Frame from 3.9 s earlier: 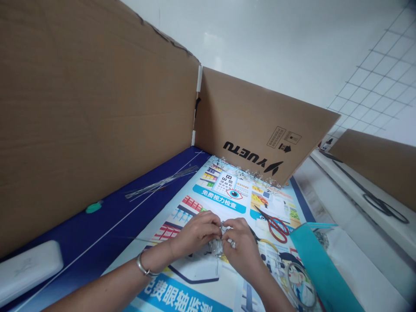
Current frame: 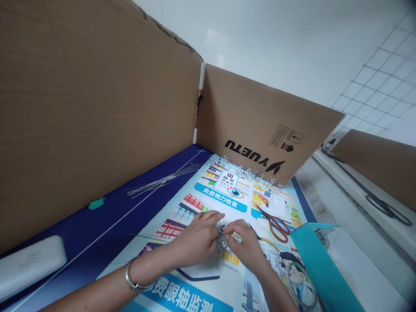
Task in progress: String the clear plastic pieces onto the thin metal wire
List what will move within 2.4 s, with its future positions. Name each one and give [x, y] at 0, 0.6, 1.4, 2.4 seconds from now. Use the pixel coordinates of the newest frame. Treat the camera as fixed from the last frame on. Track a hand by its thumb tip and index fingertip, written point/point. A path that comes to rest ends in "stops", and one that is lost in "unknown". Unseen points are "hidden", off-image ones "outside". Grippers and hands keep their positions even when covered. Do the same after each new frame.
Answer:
left hand: [213, 239]/[218, 241] [218, 233]/[220, 237] [221, 234]/[224, 238] [212, 229]/[224, 230]

